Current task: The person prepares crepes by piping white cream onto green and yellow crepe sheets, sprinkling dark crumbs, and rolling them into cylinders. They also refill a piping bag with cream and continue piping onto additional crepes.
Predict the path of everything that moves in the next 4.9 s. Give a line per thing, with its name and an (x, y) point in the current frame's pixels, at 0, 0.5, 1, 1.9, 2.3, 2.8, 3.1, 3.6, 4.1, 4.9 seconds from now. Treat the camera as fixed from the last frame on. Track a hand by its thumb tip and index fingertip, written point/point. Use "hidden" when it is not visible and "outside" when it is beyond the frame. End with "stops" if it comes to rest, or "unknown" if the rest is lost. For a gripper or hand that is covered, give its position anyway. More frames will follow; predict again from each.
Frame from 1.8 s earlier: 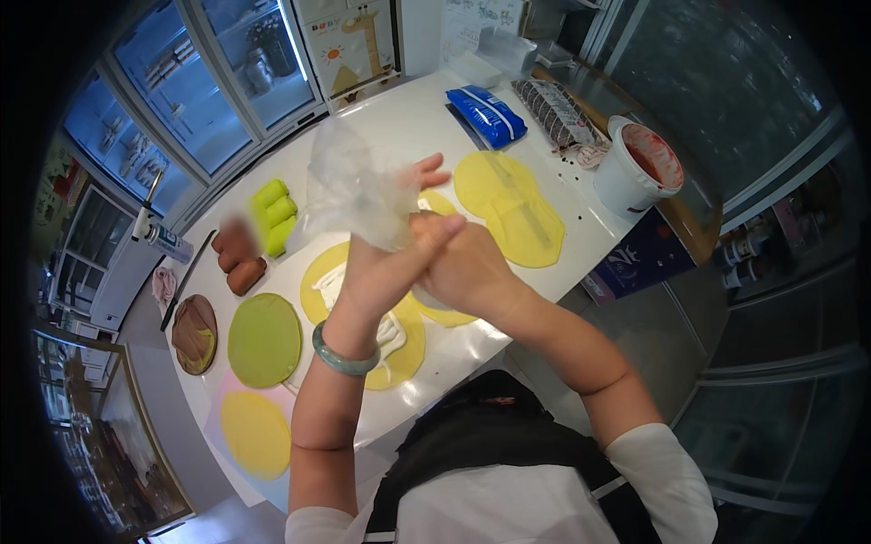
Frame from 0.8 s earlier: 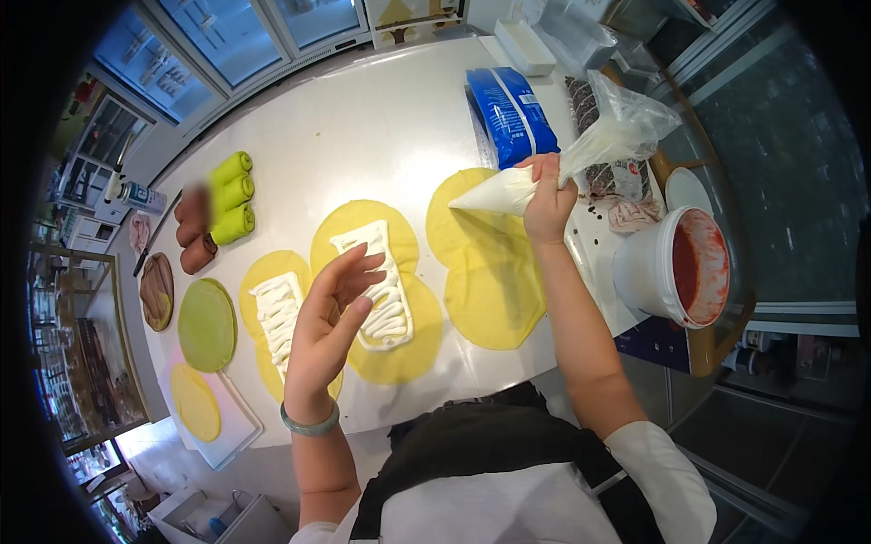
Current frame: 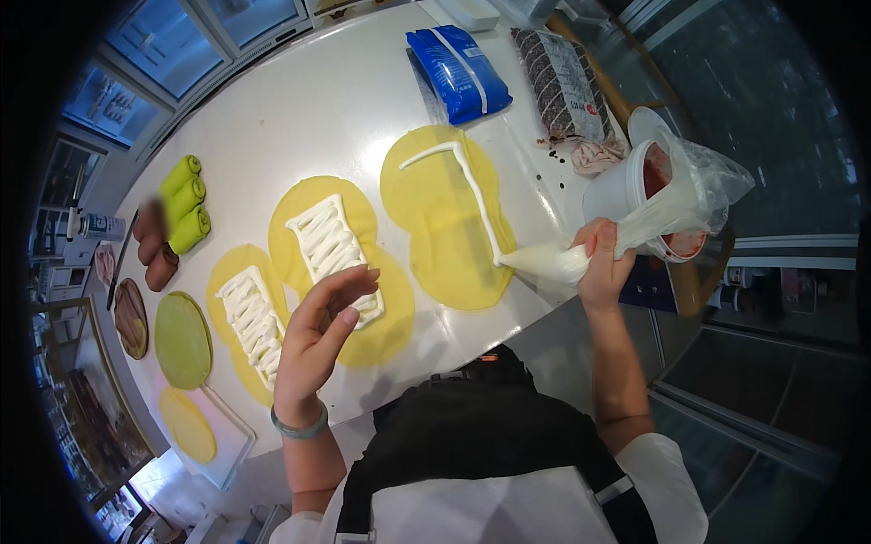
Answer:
piping bag of white cream: (619, 239) (523, 114) (600, 246) (450, 209) (531, 173) (566, 188) (556, 213) (580, 241) (508, 209) (563, 221)
left hand: (356, 314)/(363, 270) (333, 338)/(337, 297) (346, 332)/(349, 291) (506, 99)/(521, 116) (301, 226)/(306, 166) (319, 276)/(327, 240) (347, 286)/(357, 256) (379, 289)/(387, 260) (658, 136)/(617, 168) (361, 261)/(353, 201)
right hand: (605, 218)/(586, 252) (501, 97)/(488, 130) (592, 227)/(574, 257) (445, 151)/(440, 198) (524, 148)/(503, 171) (555, 164)/(533, 188) (540, 187)/(520, 217) (571, 216)/(547, 239) (469, 217)/(455, 194) (531, 208)/(509, 232)

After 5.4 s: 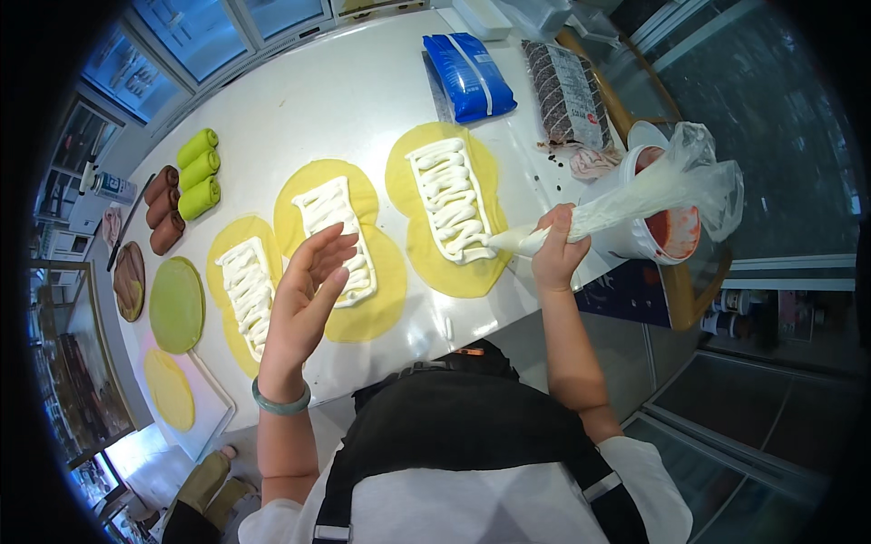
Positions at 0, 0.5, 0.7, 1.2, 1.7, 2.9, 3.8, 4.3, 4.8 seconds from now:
piping bag of white cream: (588, 219) (580, 272) (566, 233) stops
jam-coated metal spoon: hidden hidden hidden hidden hidden hidden (657, 210) (582, 211) (494, 198)
left hand: (345, 272)/(342, 228) (339, 312)/(335, 270) (352, 311)/(349, 267) (402, 324)/(401, 286) (458, 366)/(469, 329) (564, 378)/(542, 346) (552, 382)/(540, 348) (448, 385)/(447, 350) (370, 408)/(365, 378)
right hand: (565, 205)/(547, 228) (604, 281)/(590, 261) (572, 251)/(545, 238) (515, 282)/(498, 271) (686, 326)/(696, 311) (633, 194)/(627, 193) (698, 198)/(690, 204) (644, 219)/(629, 223) (539, 199)/(528, 204)

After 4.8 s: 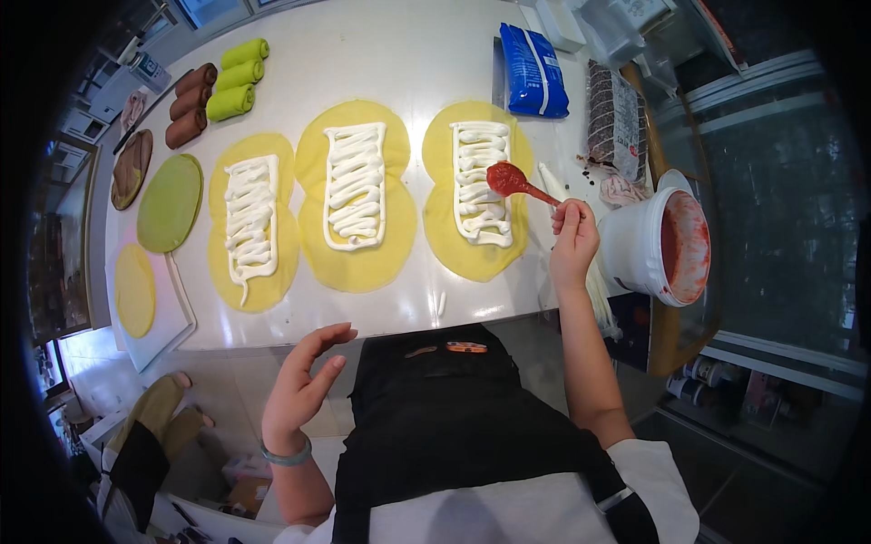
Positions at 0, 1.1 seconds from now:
jam-coated metal spoon: (527, 189) (519, 167)
left hand: (342, 360)/(345, 327) (377, 364)/(379, 330)
right hand: (570, 204)/(557, 206) (550, 183)/(543, 186)

